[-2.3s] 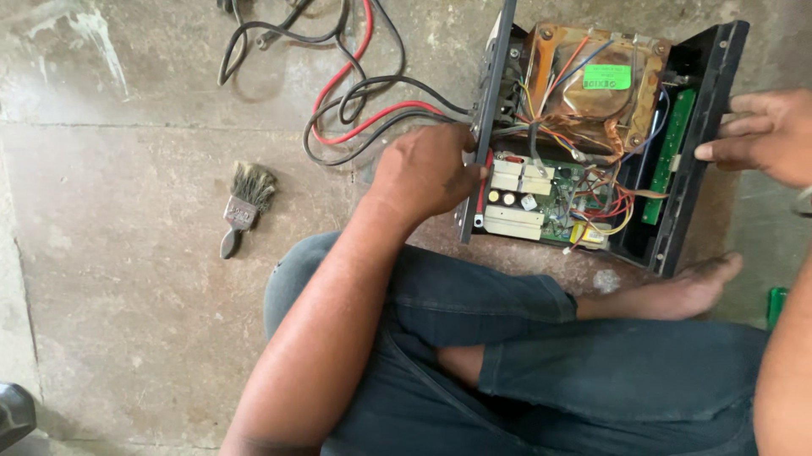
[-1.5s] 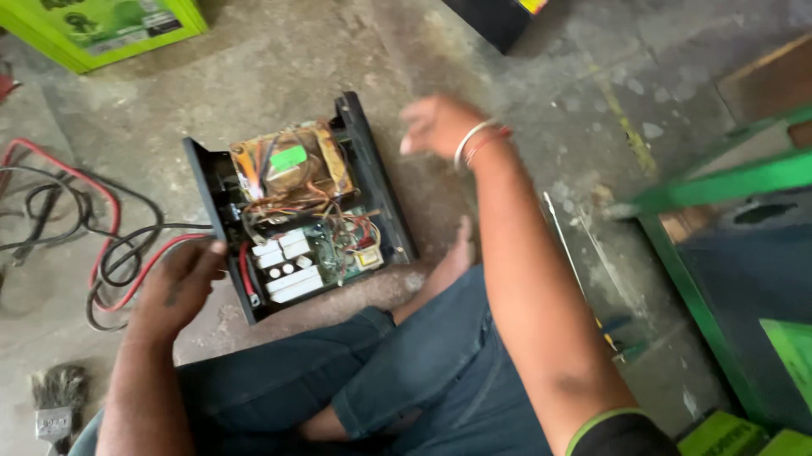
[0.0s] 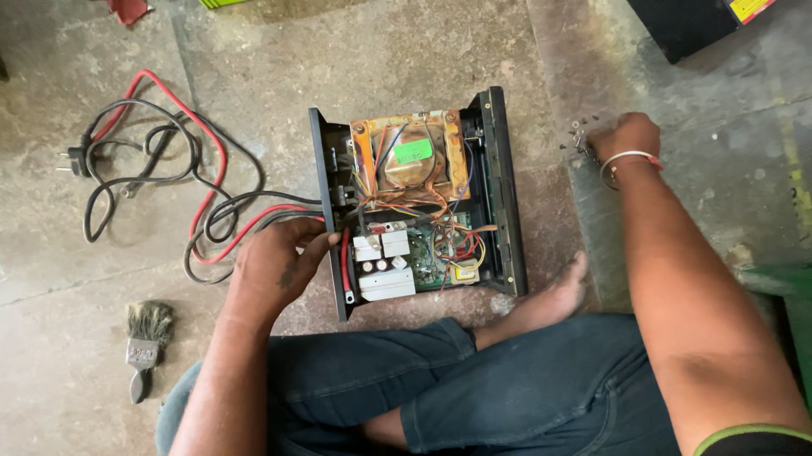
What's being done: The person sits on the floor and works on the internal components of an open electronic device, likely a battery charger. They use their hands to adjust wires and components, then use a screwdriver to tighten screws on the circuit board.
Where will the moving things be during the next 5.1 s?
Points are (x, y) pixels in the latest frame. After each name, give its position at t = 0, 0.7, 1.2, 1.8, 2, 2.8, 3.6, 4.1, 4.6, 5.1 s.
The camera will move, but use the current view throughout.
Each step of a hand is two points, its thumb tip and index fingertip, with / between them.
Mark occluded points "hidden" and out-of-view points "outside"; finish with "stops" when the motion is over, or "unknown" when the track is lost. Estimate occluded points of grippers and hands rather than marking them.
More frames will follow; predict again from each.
small metal screw: hidden (552, 119) (500, 177) hidden hidden (438, 243) hidden hidden hidden hidden
left hand: (332, 238)/(319, 230) (383, 287)/(370, 271) (416, 306)/(419, 264) (432, 295)/(435, 242) (433, 299)/(445, 244) (432, 250)/(446, 258) (400, 288)/(405, 272) (401, 279)/(405, 269) stops
right hand: (593, 134)/(613, 135) (563, 108)/(554, 112) (505, 181)/(501, 172) (478, 261)/(490, 250) (479, 271)/(490, 252) (447, 248)/(443, 243) (481, 206)/(483, 203) (474, 195)/(477, 203) (480, 220)/(483, 223) (473, 211)/(474, 213)

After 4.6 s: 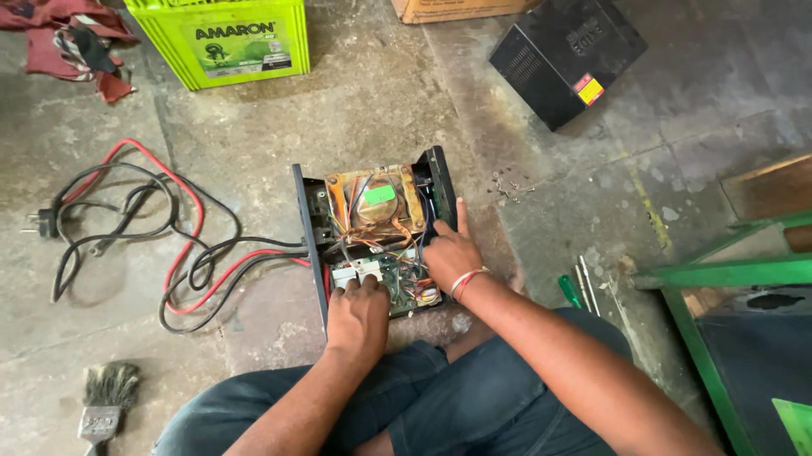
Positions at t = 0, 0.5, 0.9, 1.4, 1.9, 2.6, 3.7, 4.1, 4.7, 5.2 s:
left hand: (375, 306)/(380, 302) (375, 312)/(375, 307) (374, 315)/(376, 309) (376, 311)/(380, 303) (373, 309)/(381, 300) (371, 311)/(381, 299) (381, 319)/(390, 293) (387, 320)/(396, 291) (377, 313)/(384, 307) (380, 310)/(382, 306)
right hand: (434, 255)/(437, 259) (428, 248)/(428, 251) (428, 249)/(426, 250) (458, 204)/(455, 198) (456, 196)/(454, 189) (452, 198)/(453, 191) (439, 227)/(436, 226) (437, 226)/(433, 224) (438, 241)/(435, 240) (435, 242)/(436, 246)

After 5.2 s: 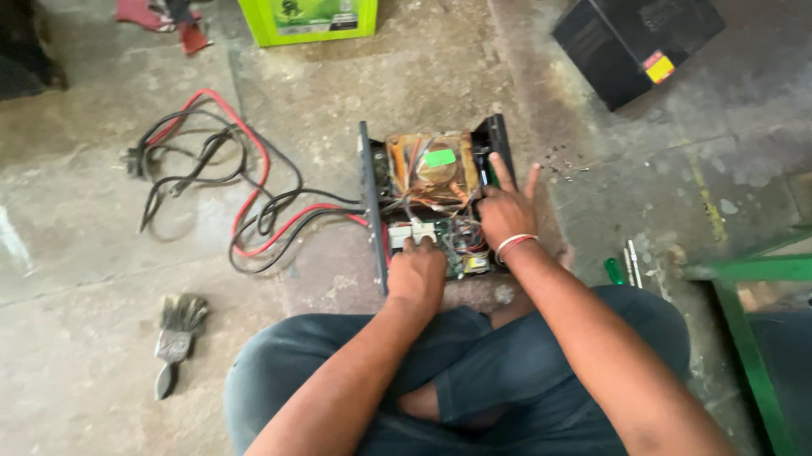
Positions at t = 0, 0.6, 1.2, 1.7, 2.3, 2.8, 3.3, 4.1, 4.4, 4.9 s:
white wire connector with thin leads: hidden hidden hidden hidden (490, 248) (483, 247) (467, 237) (510, 213) (515, 196) (519, 200)
left hand: (428, 265)/(430, 262) (438, 271)/(439, 265) (450, 267)/(441, 264) (449, 268)/(474, 235) (443, 257)/(470, 231) (462, 261)/(472, 241) (450, 246)/(469, 214) (469, 242)/(481, 229) (513, 211)/(510, 173) (476, 213)/(515, 174)
right hand: (485, 206)/(485, 211) (486, 205)/(483, 201) (477, 234)/(480, 230) (475, 261)/(484, 253) (501, 247)/(501, 242) (503, 235)/(504, 231) (500, 243)/(501, 237) (537, 190)/(531, 192) (536, 192)/(532, 192) (458, 248)/(458, 235)

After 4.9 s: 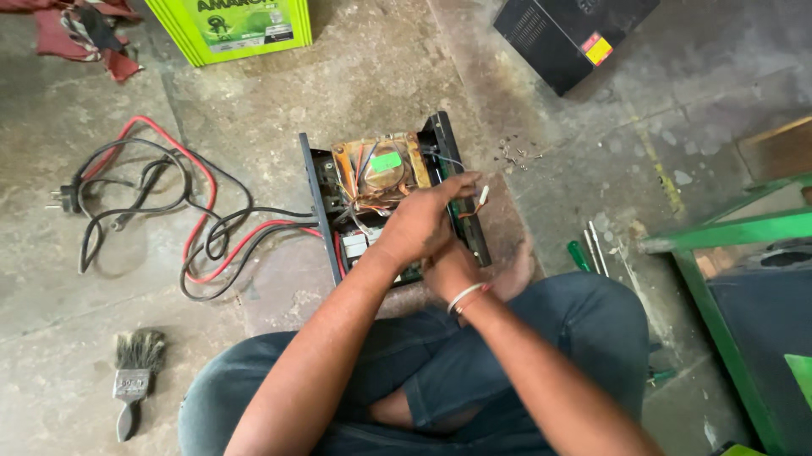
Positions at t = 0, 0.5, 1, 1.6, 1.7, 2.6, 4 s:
white wire connector with thin leads: (483, 195) (454, 206) (436, 226) stops
left hand: (439, 215)/(474, 170) (447, 213)/(455, 162) (443, 229)/(430, 214) (428, 237)/(423, 233) (426, 236)/(424, 231) (427, 228)/(425, 224) (458, 214)/(449, 209)
right hand: (430, 248)/(429, 235) (443, 226)/(443, 220) (426, 228)/(426, 232) (424, 225)/(430, 219) (423, 221)/(429, 218) (420, 213)/(427, 215) (469, 251)/(474, 231)

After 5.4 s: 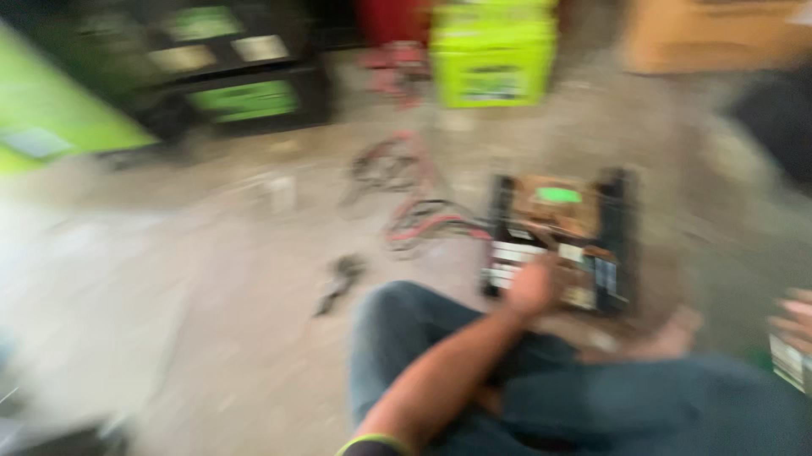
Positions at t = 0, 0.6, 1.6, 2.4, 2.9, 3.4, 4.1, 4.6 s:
screwdriver with green handle and yellow shaft: outside outside outside outside outside (546, 70) outside outside
left hand: (571, 276)/(566, 271) (583, 268)/(570, 265) (582, 269)/(571, 265) (585, 263)/(575, 258) (557, 290)/(549, 287) (260, 279)/(259, 277) (232, 353)/(224, 353) (255, 345)/(249, 347)

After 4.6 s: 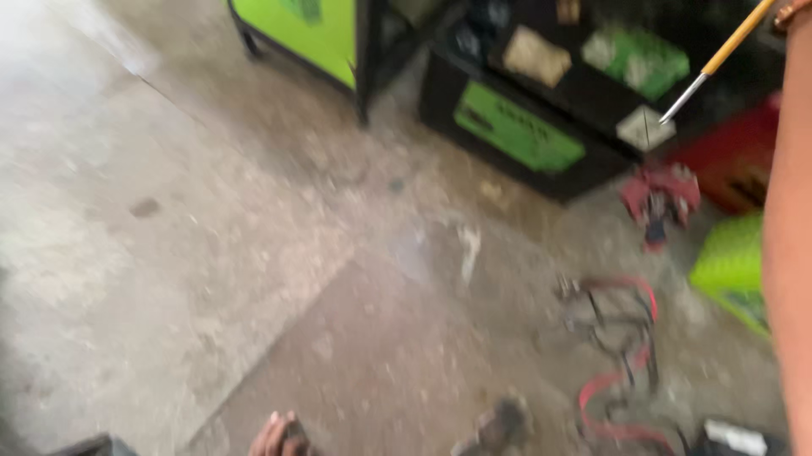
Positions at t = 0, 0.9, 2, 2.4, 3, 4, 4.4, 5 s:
screwdriver with green handle and yellow shaft: (736, 41) (653, 370) (552, 391) (600, 398) outside outside outside outside
left hand: (313, 427)/(305, 428) outside/(292, 444) outside/(291, 444) outside/(289, 445) outside outside outside outside
right hand: (614, 165)/(651, 136) (645, 386)/(633, 372) (526, 392)/(532, 378) (571, 401)/(575, 390) outside outside outside outside

